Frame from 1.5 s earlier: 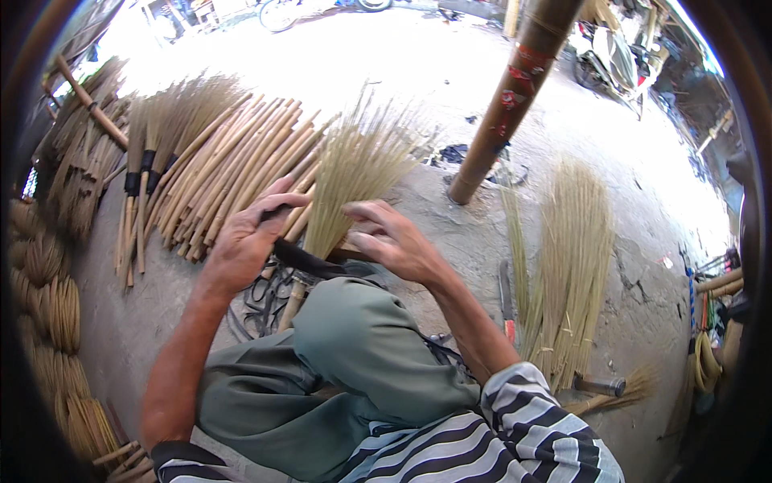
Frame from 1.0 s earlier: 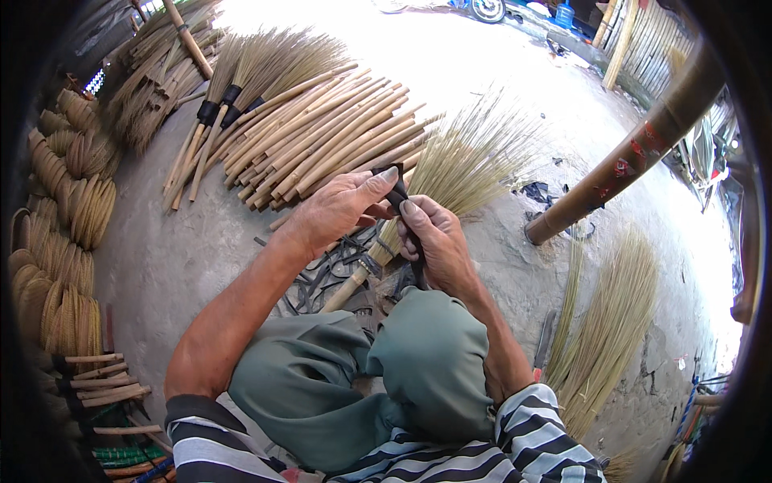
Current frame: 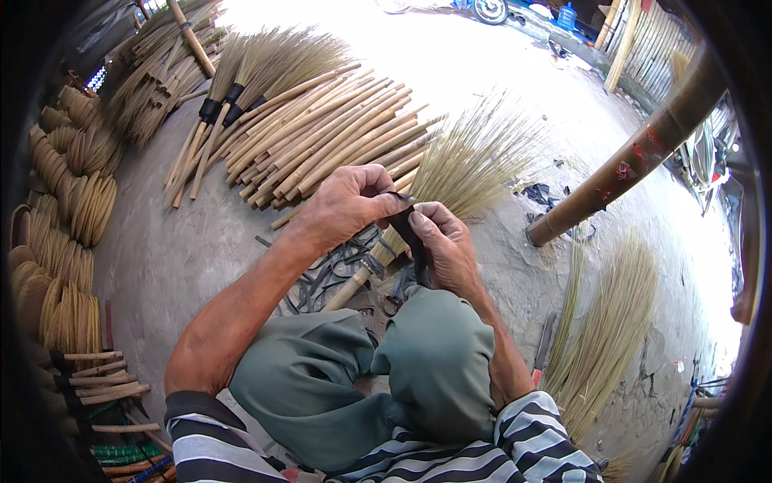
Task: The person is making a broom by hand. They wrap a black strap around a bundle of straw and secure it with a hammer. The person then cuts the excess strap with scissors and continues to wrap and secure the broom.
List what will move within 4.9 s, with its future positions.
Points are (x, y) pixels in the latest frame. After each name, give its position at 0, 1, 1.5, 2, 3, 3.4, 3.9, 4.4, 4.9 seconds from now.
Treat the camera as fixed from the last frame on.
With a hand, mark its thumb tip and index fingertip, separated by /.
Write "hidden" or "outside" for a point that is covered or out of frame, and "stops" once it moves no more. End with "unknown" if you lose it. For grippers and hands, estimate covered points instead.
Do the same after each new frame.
straw broom with bamboo handle: (428, 197) (428, 197) (398, 240) (419, 254) (426, 252) (420, 247) stops
wide black strap: (410, 229) (424, 235) (448, 285) (436, 280) (433, 279) (431, 280) (412, 268) (406, 276) (404, 268)
left hand: (404, 200)/(394, 205) (376, 185)/(375, 185) (382, 268)/(367, 239) (409, 278)/(392, 250) (413, 274)/(397, 244) (409, 271)/(395, 245) (412, 265)/(397, 241) (402, 253)/(395, 241) (400, 246)/(394, 241)
right hand: (416, 211)/(405, 214) (442, 210)/(431, 214) (451, 268)/(448, 274) (442, 280)/(439, 287) (432, 287)/(428, 293) (428, 288)/(426, 295) (414, 254)/(411, 261) stops

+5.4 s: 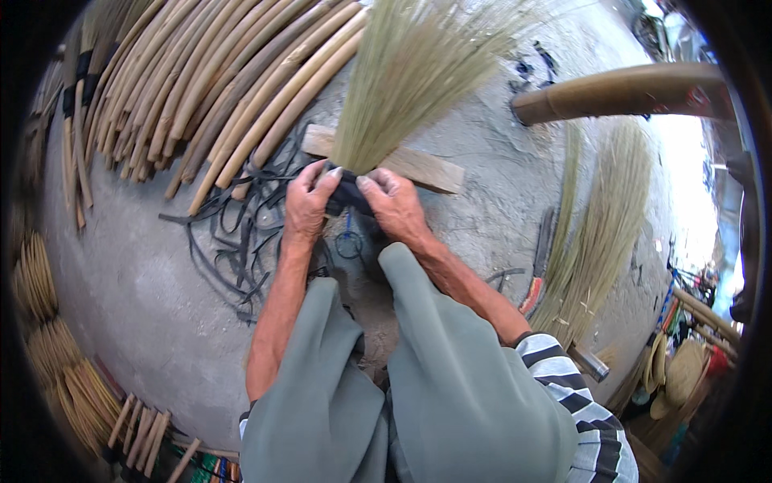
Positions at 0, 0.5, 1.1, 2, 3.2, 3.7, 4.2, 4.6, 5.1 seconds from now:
wide black strap: (349, 196) (395, 210) (396, 209) (394, 208) (395, 208) (394, 208) (398, 208) (395, 210) (369, 221)
left hand: (335, 172)/(331, 160) (346, 181)/(323, 163) (347, 180)/(324, 161) (345, 180)/(322, 161) (345, 180)/(322, 161) (347, 179)/(322, 160) (355, 180)/(326, 160) (361, 181)/(329, 157) (361, 183)/(331, 156)
right hand: (362, 180)/(365, 187) (481, 190)/(482, 187) (489, 171)/(495, 166) (474, 180)/(475, 173) (477, 169)/(481, 167) (480, 166)/(485, 165) (508, 174)/(511, 171) (446, 179)/(446, 165) (372, 182)/(378, 162)

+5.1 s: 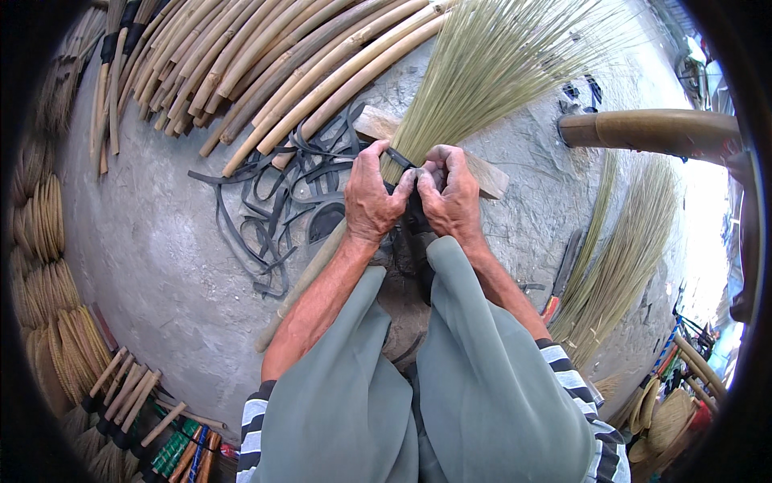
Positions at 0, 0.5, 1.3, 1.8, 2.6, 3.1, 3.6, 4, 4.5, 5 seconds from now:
straw broom with bamboo handle: (414, 138) (415, 137) (422, 122) (419, 128) (416, 133) (414, 129) stops
wide black strap: (413, 211) (410, 212) (404, 215) (403, 198) (443, 202) (446, 208) (441, 201) (443, 204) stops
hammer with dark handle: (517, 324) (517, 324) (517, 324) (517, 324) (517, 324) (519, 326) (515, 322) (512, 320) (511, 298) (493, 251)
left hand: (410, 173)/(385, 141) (409, 173)/(387, 142) (403, 163)/(398, 144) (406, 162)/(399, 145) (405, 156)/(400, 146) stops
right hand: (423, 174)/(432, 155) (419, 176)/(426, 157) (413, 162)/(420, 144) (417, 162)/(425, 148) (538, 212)/(541, 208) (499, 332)/(511, 327) (473, 327)/(488, 313) (498, 327)/(505, 313) (499, 312)/(508, 299) (487, 281)/(497, 269)

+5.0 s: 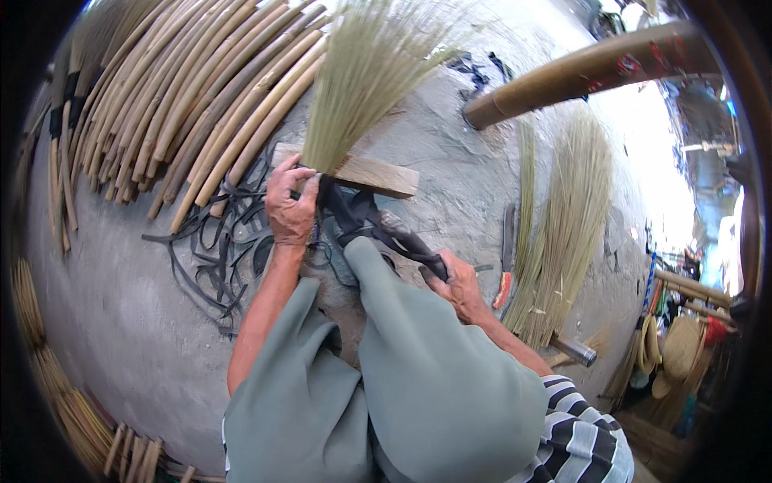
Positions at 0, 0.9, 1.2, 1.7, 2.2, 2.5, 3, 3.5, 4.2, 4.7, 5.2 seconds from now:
straw broom with bamboo handle: (323, 150) (318, 147) (315, 144) (315, 143) (315, 142) (316, 143) (314, 145) (292, 198) (181, 166) (170, 229) (250, 207)
wide black strap: (365, 217) (338, 207) (336, 208) (336, 202) (341, 201) (341, 203) (331, 196) (335, 226) (257, 220) (270, 247) (315, 262)
hammer with dark handle: (408, 239) (323, 193) (325, 188) (326, 183) (331, 182) (321, 181) (435, 234) hidden hidden hidden hidden
left hand: (316, 179)/(311, 170) (318, 174)/(311, 167) (317, 174)/(311, 166) (327, 180)/(299, 162) (328, 180)/(297, 162) (328, 181)/(297, 162) (317, 187)/(287, 188) (292, 259)/(272, 250) (190, 227)/(179, 226) (191, 282)/(189, 270) (256, 263)/(233, 248)
right hand: (425, 273)/(432, 260) (375, 214)/(380, 199) (375, 212)/(381, 197) (382, 208)/(386, 191) (370, 207)/(379, 192) (368, 208)/(374, 190) (450, 258)/(455, 247) (479, 302)/(484, 291) (357, 234)/(350, 219) (510, 297)/(510, 296) (515, 326)/(519, 312)

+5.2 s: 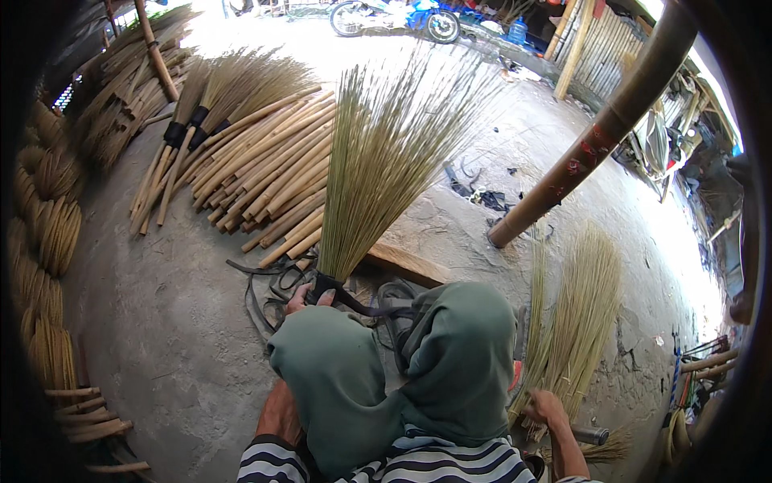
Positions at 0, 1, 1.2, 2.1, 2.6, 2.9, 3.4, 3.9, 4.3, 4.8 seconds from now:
straw broom with bamboo handle: (337, 258) (374, 262) (373, 262) (384, 264) (383, 260) (382, 257) (369, 254) (382, 254) stops
wide black strap: (368, 309) (368, 284) (379, 284) (376, 283) (377, 281) (378, 282) (358, 267) (378, 276) stops
left hand: (329, 294)/(311, 285) (361, 279)/(347, 280) (360, 281)/(347, 283) (376, 294)/(361, 273) (364, 289)/(360, 281) (361, 290)/(359, 285) (366, 286)/(348, 262) (367, 285)/(363, 272) (364, 287)/(362, 281) (363, 287)/(360, 279)
right hand: (524, 408)/(528, 398) (377, 288)/(379, 289) (391, 282)/(392, 287) (383, 280)/(394, 291) (387, 281)/(397, 290) (389, 281)/(390, 285) (368, 267)/(376, 274) (386, 278)/(386, 282) (392, 277)/(395, 277) (395, 273)/(395, 277)

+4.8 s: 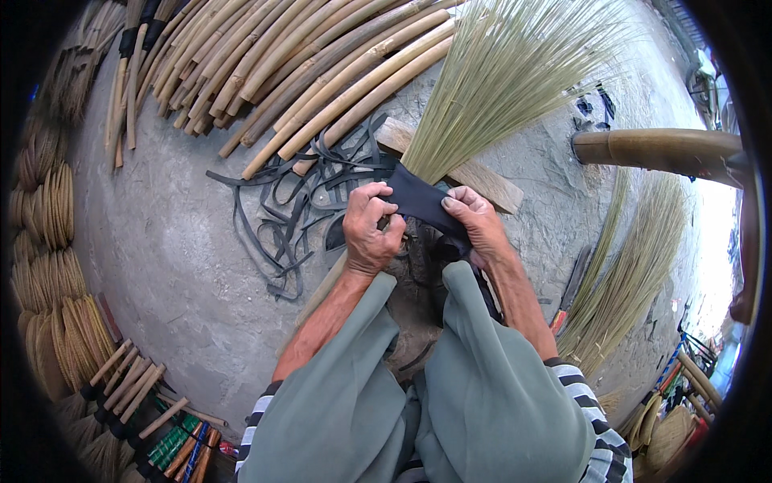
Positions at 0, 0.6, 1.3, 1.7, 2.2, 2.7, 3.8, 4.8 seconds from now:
wide black strap: (422, 202) (397, 201) (411, 206) (403, 204) (413, 212) (412, 215) (412, 203) (410, 191)
left hand: (393, 213)/(389, 204) (402, 217)/(382, 180) (391, 226)/(387, 218) (400, 216)/(382, 179) (410, 208)/(374, 181) (406, 207)/(372, 179) (411, 214)/(388, 177) (395, 161)/(391, 173)
right hand: (445, 197)/(444, 199) (416, 201)/(419, 207) (431, 208)/(429, 206) (420, 200)/(425, 218) (428, 197)/(424, 210) (429, 207)/(433, 224) (431, 201)/(443, 218) (414, 179)/(427, 196)

